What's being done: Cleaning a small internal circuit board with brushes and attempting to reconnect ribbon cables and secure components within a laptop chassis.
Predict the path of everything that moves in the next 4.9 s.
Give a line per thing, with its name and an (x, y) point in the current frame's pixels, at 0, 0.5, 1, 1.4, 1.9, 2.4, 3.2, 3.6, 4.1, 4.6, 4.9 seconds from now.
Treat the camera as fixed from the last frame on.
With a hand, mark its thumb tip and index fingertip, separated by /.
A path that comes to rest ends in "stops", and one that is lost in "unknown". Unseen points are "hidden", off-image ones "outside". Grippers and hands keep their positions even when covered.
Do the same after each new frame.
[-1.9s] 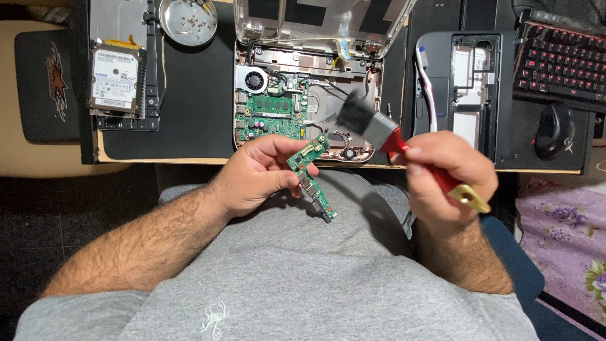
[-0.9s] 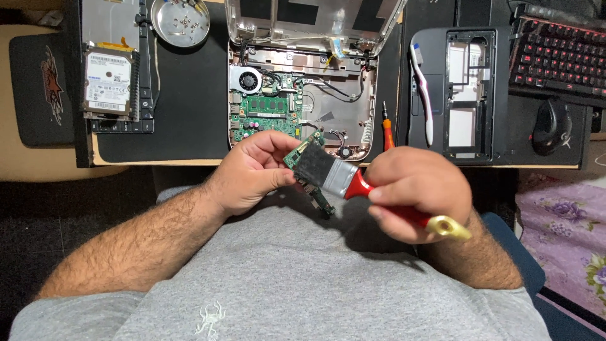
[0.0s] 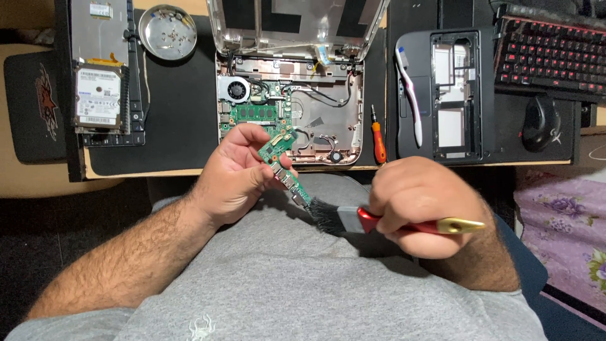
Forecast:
small green L-shaped circuit board: (284, 173) (266, 166) (264, 176) (255, 185) (279, 167) (303, 180) (352, 115) (353, 110) stops
red-handled paintbrush: (381, 222) (411, 196) (410, 76) (386, 64) (381, 74) stops
left hand: (271, 172)/(265, 139) (245, 161)/(236, 128) (244, 176)/(233, 142) (235, 190)/(222, 162) (250, 176)/(244, 148) (269, 181)/(276, 135) (341, 140)/(327, 134) (345, 133)/(336, 130) (346, 135)/(340, 127) (348, 133)/(341, 125) (351, 136)/(344, 123)
right hand: (392, 233)/(387, 233) (421, 212)/(417, 209) (394, 111)/(400, 76) (377, 109)/(377, 67) (338, 186)/(334, 155) (338, 175)/(333, 164) (389, 151)/(394, 144) (364, 155)/(368, 148) (360, 156)/(362, 144) stops

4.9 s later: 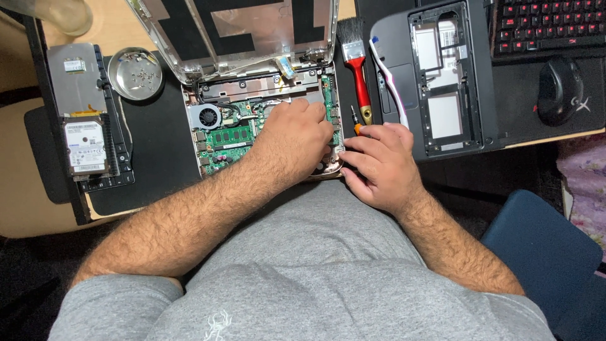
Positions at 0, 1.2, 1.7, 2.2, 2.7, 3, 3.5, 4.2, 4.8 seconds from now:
orange screwdriver: (358, 129) (358, 129) (358, 129) (358, 129) (358, 129) (358, 129) (361, 133) (374, 148) (306, 205)
left hand: (330, 146)/(321, 134) (289, 146)/(293, 134) (257, 173)/(253, 165) (297, 171)/(295, 159) (298, 176)/(294, 169) (276, 183)/(277, 171) (199, 178)/(200, 176) (207, 176)/(205, 174) (269, 216)/(267, 204)
right hand: (339, 167)/(339, 155) (338, 171)/(339, 157) (319, 158)/(325, 157) (311, 171)/(315, 154) (312, 171)/(315, 155) (357, 144)/(363, 134) (356, 162)/(354, 143) (367, 161)/(372, 146) (306, 218)/(304, 204)

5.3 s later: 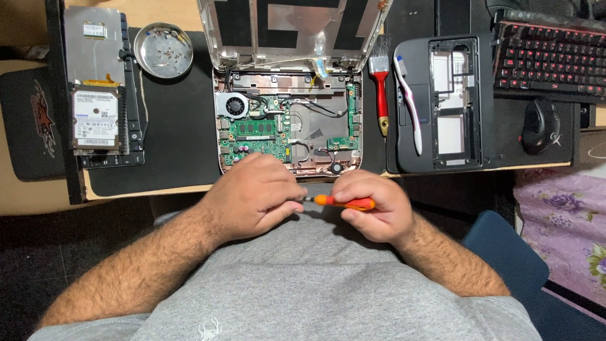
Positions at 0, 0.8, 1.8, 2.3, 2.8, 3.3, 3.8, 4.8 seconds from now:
orange screwdriver: (341, 202) (436, 5) (465, 29) (377, 160) (366, 168) (362, 185) (355, 202) (355, 199)
left hand: (303, 206)/(300, 198) (238, 157)/(234, 148) (245, 155)/(242, 148) (321, 171)/(325, 156) (316, 159)/(318, 161) (315, 172)/(316, 171) (314, 185)/(308, 185) (315, 188)/(311, 185)
right hand: (342, 213)/(337, 199) (441, 16)/(442, 1) (473, 44)/(482, 28) (388, 167)/(384, 149) (376, 171)/(372, 152) (364, 184)/(360, 174) (352, 196)/(346, 189) (354, 197)/(348, 188)

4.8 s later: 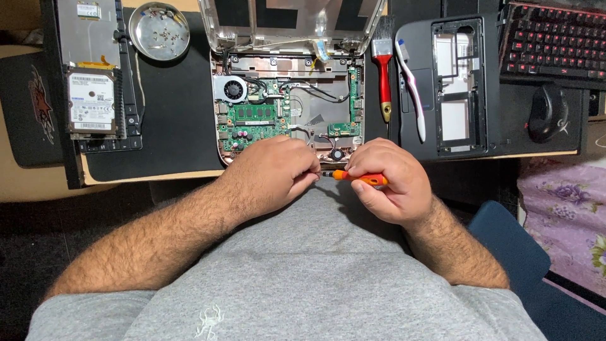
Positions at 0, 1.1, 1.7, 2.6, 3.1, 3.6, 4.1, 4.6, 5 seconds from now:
orange screwdriver: (355, 177) (395, 140) (389, 58) (382, 57) (381, 59) (376, 55) (366, 52) (373, 45) (372, 44)
left hand: (316, 174)/(312, 172) (349, 159)/(342, 117) (324, 129)/(325, 134) (331, 124)/(329, 133) (332, 123)/(328, 133) (332, 125)/(329, 133) stops
right hand: (355, 183)/(349, 174) (388, 154)/(395, 128) (387, 56)/(394, 40) (380, 56)/(385, 41) (378, 59)/(383, 44) (371, 57)/(391, 22) (375, 56)/(373, 42) (372, 36)/(393, 36) (366, 41)/(387, 38)

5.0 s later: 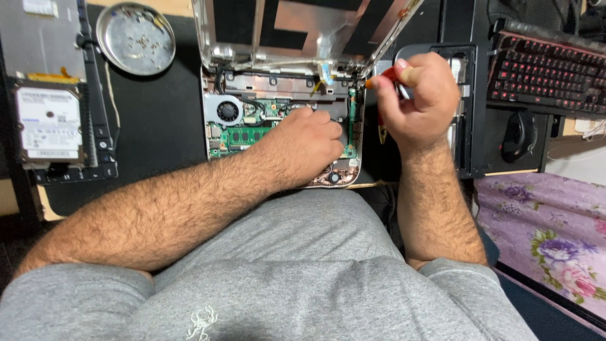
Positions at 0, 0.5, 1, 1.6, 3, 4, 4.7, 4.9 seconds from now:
orange screwdriver: (382, 79) (385, 80) (383, 84) (386, 82) (389, 82) (455, 22) (435, 97) (403, 128)
left hand: (327, 152)/(324, 157) (336, 149)/(330, 152) (334, 151)/(330, 151) (333, 152)/(329, 152) (332, 152)/(330, 151) (324, 153)/(325, 156) (354, 143)/(358, 119) (356, 141)/(359, 122)
right hand: (376, 74)/(398, 75) (382, 77)/(393, 72) (381, 79)/(396, 80) (387, 74)/(395, 71) (386, 77)/(411, 79) (459, 26)/(473, 23) (455, 98)/(475, 98) (426, 132)/(445, 129)

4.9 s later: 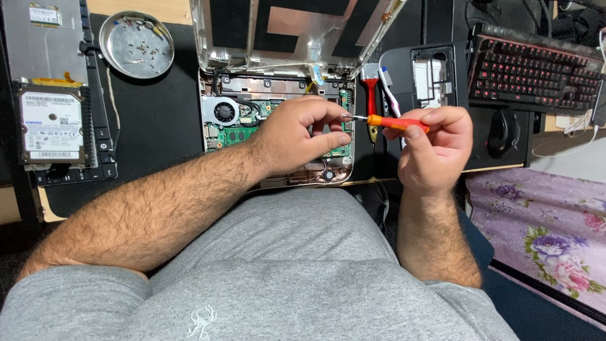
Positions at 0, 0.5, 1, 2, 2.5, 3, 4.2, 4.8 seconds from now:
orange screwdriver: (390, 122) (383, 127) (379, 139) (375, 147) (372, 146) (365, 146) (390, 157) (364, 158)
left hand: (346, 135)/(349, 118) (341, 121)/(344, 124) (335, 131)/(335, 132) (336, 144)/(328, 141) (336, 147)/(332, 144) (336, 148)/(332, 145) (326, 160)/(317, 161) (322, 161)/(311, 162)
right hand: (412, 125)/(429, 122) (401, 131)/(422, 126) (381, 143)/(404, 144) (376, 148)/(390, 150) (376, 146)/(389, 147) (366, 150)/(373, 127) (389, 162)/(409, 144) (360, 161)/(371, 148)

